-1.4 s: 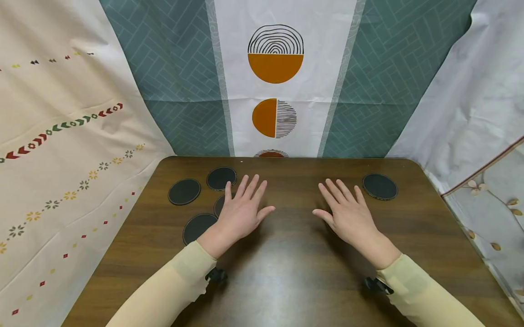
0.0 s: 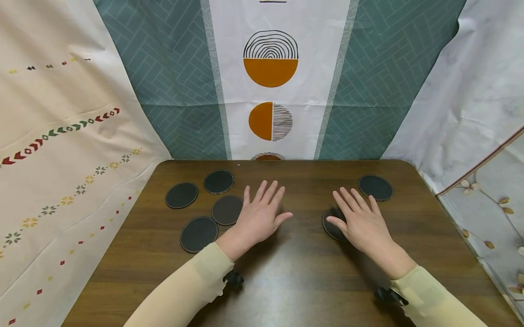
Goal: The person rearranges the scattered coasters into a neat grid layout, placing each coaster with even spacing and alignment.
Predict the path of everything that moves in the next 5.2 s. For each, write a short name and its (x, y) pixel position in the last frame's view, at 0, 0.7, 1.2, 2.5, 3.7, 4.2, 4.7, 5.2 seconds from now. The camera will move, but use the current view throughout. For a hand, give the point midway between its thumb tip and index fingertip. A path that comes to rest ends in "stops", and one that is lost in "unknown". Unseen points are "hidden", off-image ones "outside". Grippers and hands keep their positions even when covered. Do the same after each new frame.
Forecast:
left hand: (285, 201) (299, 206) unknown
right hand: (329, 207) (336, 211) (342, 215) (345, 225) stops

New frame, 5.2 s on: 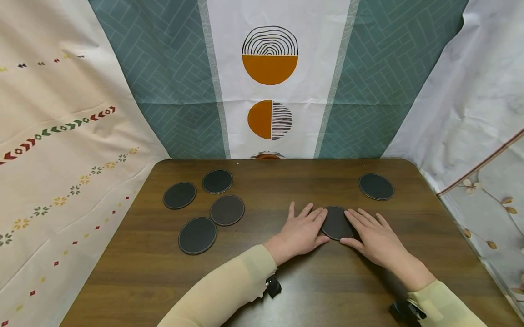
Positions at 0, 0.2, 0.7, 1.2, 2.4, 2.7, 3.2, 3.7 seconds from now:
round black coaster: (337, 223) (334, 223) (329, 223) (320, 222) (307, 224) stops

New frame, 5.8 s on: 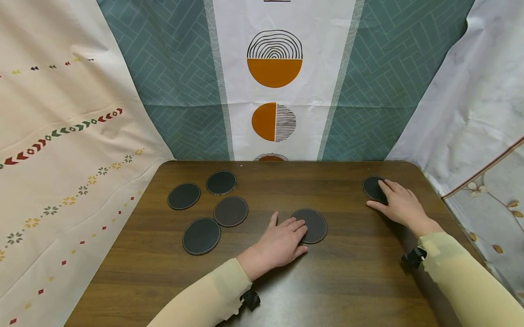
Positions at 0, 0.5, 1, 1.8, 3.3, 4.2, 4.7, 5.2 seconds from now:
round black coaster: (379, 190) (379, 190) (380, 190) (380, 190) (358, 189) (335, 189) (322, 193) (313, 193)
right hand: (372, 192) (377, 192) (378, 191) (381, 189) (358, 188) (336, 189) (323, 192) (315, 193)

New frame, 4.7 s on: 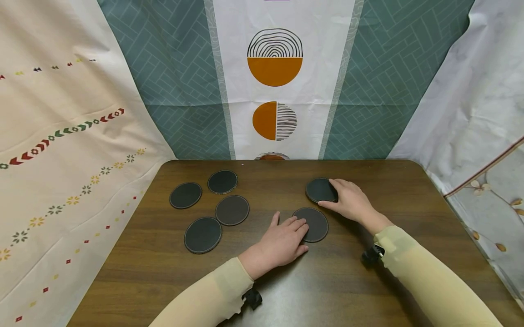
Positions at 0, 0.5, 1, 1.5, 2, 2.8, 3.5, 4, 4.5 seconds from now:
round black coaster: (323, 192) (314, 192) (309, 192) (307, 193) stops
right hand: (324, 191) (316, 191) (311, 190) (310, 191) (307, 191) (311, 195) unknown

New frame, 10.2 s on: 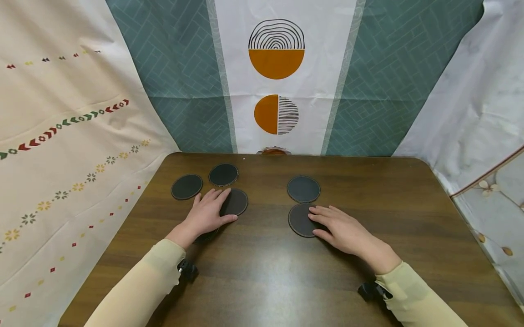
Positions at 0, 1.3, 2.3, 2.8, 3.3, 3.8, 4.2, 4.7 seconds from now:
round dark brown coaster: (232, 203) (236, 204) (263, 211) (269, 213) stops
left hand: (230, 203) (235, 203) (260, 211) (267, 214) (269, 217) stops

